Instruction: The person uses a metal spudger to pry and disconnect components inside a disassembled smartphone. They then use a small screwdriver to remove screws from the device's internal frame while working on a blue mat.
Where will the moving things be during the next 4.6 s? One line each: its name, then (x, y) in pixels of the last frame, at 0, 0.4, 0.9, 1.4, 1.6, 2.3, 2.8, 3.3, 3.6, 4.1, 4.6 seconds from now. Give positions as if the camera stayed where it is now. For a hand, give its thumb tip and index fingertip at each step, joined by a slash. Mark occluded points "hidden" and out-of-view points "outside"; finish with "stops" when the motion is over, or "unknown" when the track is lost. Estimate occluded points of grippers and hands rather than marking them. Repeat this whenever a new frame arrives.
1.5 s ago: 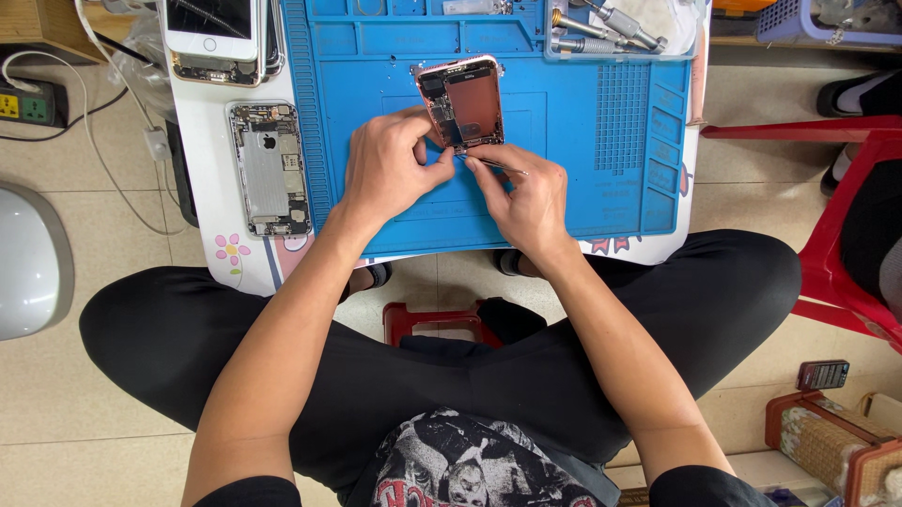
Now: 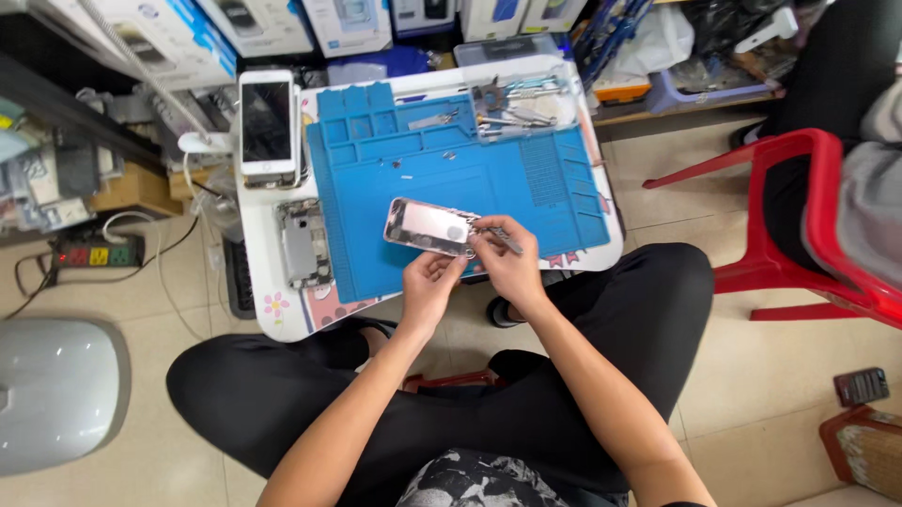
metal tweezers: (499, 239) (486, 226) (470, 217) (537, 218) (710, 224) (723, 227) (683, 237) hidden hidden hidden hidden
left hand: (467, 259)/(461, 252) (448, 270)/(438, 250) (413, 274)/(409, 258) (280, 312)/(265, 300) (215, 343)/(184, 345) (235, 331)/(197, 330) (225, 328)/(218, 336) (199, 268)/(198, 281) (222, 311)/(196, 326) (196, 314)/(202, 321) (207, 264)/(205, 277)
right hand: (473, 239)/(475, 224) (472, 220)/(467, 209) (462, 231)/(456, 224) (533, 242)/(526, 217) (688, 228)/(673, 209) (668, 235)/(692, 214) (660, 233)/(658, 235) (671, 166)/(672, 174) (659, 168)/(663, 169) (639, 171)/(655, 176) (643, 170)/(638, 184)

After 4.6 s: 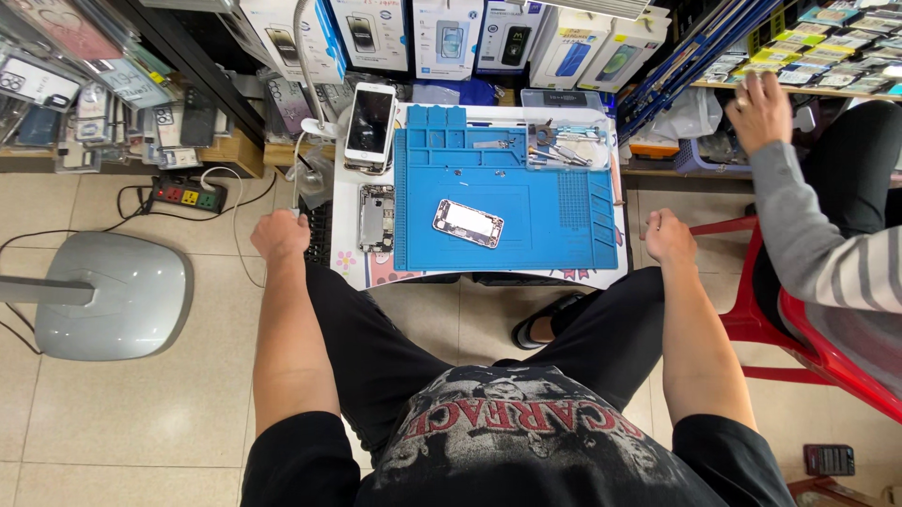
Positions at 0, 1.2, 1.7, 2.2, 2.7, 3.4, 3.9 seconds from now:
left hand: (303, 218)/(297, 228) (316, 199)/(305, 212) (307, 202)/(305, 220) (309, 210)/(302, 229) (290, 218)/(285, 237) (283, 199)/(278, 219) (280, 193)/(282, 211)
right hand: (653, 216)/(648, 227) (651, 205)/(656, 202) (636, 205)/(644, 219) (647, 195)/(657, 212) (648, 193)/(653, 201) (660, 190)/(666, 200) (666, 191)/(674, 199)

